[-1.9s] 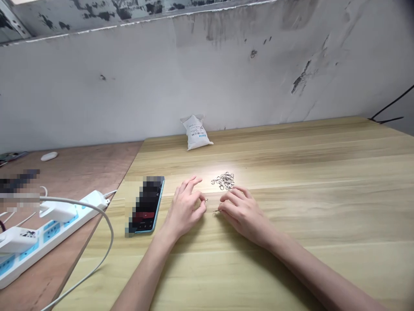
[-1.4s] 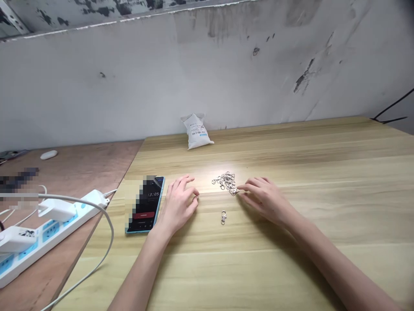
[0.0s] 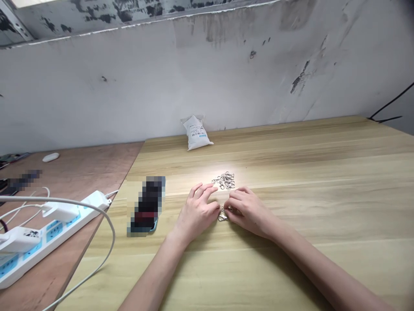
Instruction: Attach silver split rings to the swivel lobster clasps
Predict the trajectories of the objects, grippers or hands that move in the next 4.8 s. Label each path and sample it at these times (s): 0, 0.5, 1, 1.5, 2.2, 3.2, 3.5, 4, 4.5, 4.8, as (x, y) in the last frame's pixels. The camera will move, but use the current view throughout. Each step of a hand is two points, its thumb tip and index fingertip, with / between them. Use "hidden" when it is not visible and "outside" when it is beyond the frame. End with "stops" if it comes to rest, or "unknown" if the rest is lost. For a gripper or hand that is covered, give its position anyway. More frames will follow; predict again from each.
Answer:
silver swivel lobster clasp: (223, 209) (223, 207) (221, 210) (220, 207) (219, 209) (214, 203) (217, 208) (213, 218) (219, 226) hidden
silver split ring: hidden hidden hidden hidden hidden hidden (213, 206) (213, 202) (197, 196) (197, 196)
left hand: (218, 205)/(217, 210) (218, 205)/(219, 211) (217, 205)/(219, 211) (214, 203)/(218, 207) (215, 202)/(219, 204) (212, 203)/(215, 205) (211, 203)/(213, 205) (208, 202)/(211, 204) (190, 195)/(192, 198) (191, 194)/(194, 196)
right hand: (227, 206)/(227, 211) (228, 206)/(225, 210) (224, 208)/(225, 212) (225, 205)/(226, 209) (224, 206)/(221, 206) (227, 206)/(214, 203) (221, 212)/(213, 214) (219, 219)/(218, 228) (220, 217)/(220, 219) (222, 216)/(218, 220)

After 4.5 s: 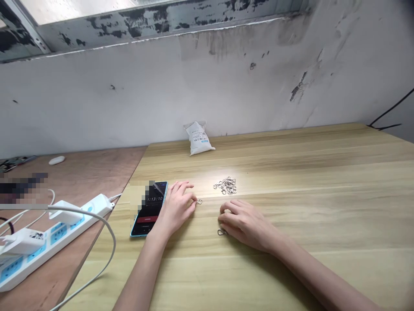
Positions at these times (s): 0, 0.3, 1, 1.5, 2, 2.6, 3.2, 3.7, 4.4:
silver swivel lobster clasp: hidden hidden hidden hidden hidden (213, 187) (213, 192) (213, 195) (224, 194)
silver split ring: hidden hidden hidden hidden hidden hidden hidden (209, 193) (218, 197)
left hand: (193, 200)/(195, 203) (194, 199)/(196, 201) (199, 200)/(202, 202) (205, 198)/(210, 197) (215, 184)/(218, 186) (211, 183)/(212, 188) (210, 192)/(218, 194) (205, 191)/(209, 193) (212, 197)/(217, 200)
right hand: (223, 223)/(223, 225) (224, 222)/(221, 226) (230, 190)/(229, 188) (224, 184)/(222, 189) (222, 185)/(219, 187) (215, 188)/(211, 191) (218, 190)/(219, 203) (220, 195)/(216, 198) (229, 193)/(228, 197)

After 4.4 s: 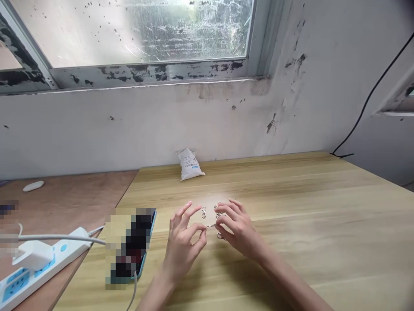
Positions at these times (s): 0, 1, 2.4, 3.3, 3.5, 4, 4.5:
silver swivel lobster clasp: (213, 225) (212, 240) (214, 242) hidden hidden hidden hidden
silver split ring: (208, 227) (188, 233) hidden hidden hidden hidden hidden
silver swivel lobster clasp: (204, 213) (204, 213) (215, 220) (210, 231) (208, 233) (207, 233) (207, 236)
left hand: (201, 228)/(206, 231) (181, 229)/(182, 231) (210, 216)/(210, 219) (209, 232)/(211, 234) (207, 232)/(211, 236) (206, 237)/(208, 241) (202, 234)/(204, 237)
right hand: (218, 223)/(217, 228) (219, 244)/(219, 246) (218, 223)/(213, 219) (210, 229)/(207, 237) (210, 230)/(208, 238) (209, 235)/(204, 237) (211, 238)/(211, 243)

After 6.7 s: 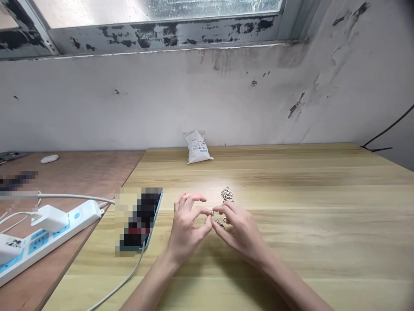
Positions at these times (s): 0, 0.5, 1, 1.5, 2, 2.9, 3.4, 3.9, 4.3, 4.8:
silver swivel lobster clasp: (214, 217) (215, 214) (217, 212) (214, 215) (212, 219) (211, 221) (209, 220) (209, 223) (208, 220) (199, 236)
left hand: (207, 215)/(210, 217) (208, 214)/(212, 216) (205, 212)/(210, 214) (209, 217)/(210, 220) (204, 218)/(206, 222) (204, 217)/(207, 220) (203, 216)/(206, 219) (205, 210)/(203, 218) (204, 208)/(204, 216) (199, 208)/(199, 212)
right hand: (216, 220)/(215, 217) (217, 216)/(217, 223) (222, 206)/(218, 218) (217, 215)/(214, 216) (220, 222)/(217, 227) (211, 229)/(212, 237) (212, 226)/(212, 235) (216, 222)/(217, 232) (214, 223)/(211, 226) (204, 237)/(206, 244)

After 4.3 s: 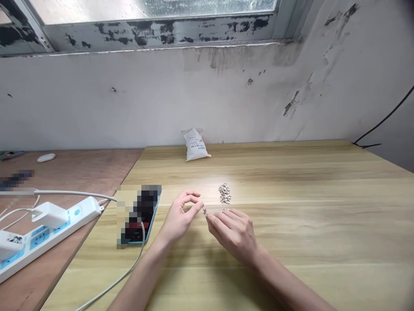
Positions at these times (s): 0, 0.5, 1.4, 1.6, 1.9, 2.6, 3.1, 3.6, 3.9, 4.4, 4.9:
silver swivel lobster clasp: (205, 212) (198, 227) (207, 220) stops
silver swivel lobster clasp with ring: hidden hidden (226, 199) (226, 199) (218, 210) (213, 211) stops
left hand: (202, 202)/(202, 210) (197, 203)/(197, 207) (199, 207)/(201, 209) (201, 207)/(204, 209) (214, 214)/(218, 212) (209, 212)/(212, 214) (210, 211)/(212, 212) (213, 210)/(212, 213) (212, 212)/(212, 214) stops
right hand: (212, 216)/(209, 219) (202, 230)/(204, 236) (231, 203)/(230, 204) (230, 201)/(229, 203) (218, 210)/(213, 213) (215, 211)/(209, 211) (217, 213)/(213, 215) (218, 213)/(213, 217) (217, 214)/(212, 218) (217, 215)/(211, 216) (217, 215)/(214, 221)

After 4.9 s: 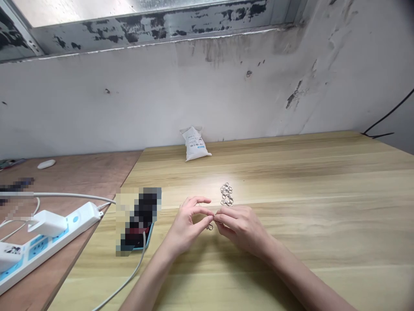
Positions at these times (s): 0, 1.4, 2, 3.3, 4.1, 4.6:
right hand: (219, 219)/(216, 224) (214, 216)/(216, 218) (212, 213)/(215, 229) (215, 211)/(221, 228) (216, 209)/(222, 225) (212, 215)/(215, 226)

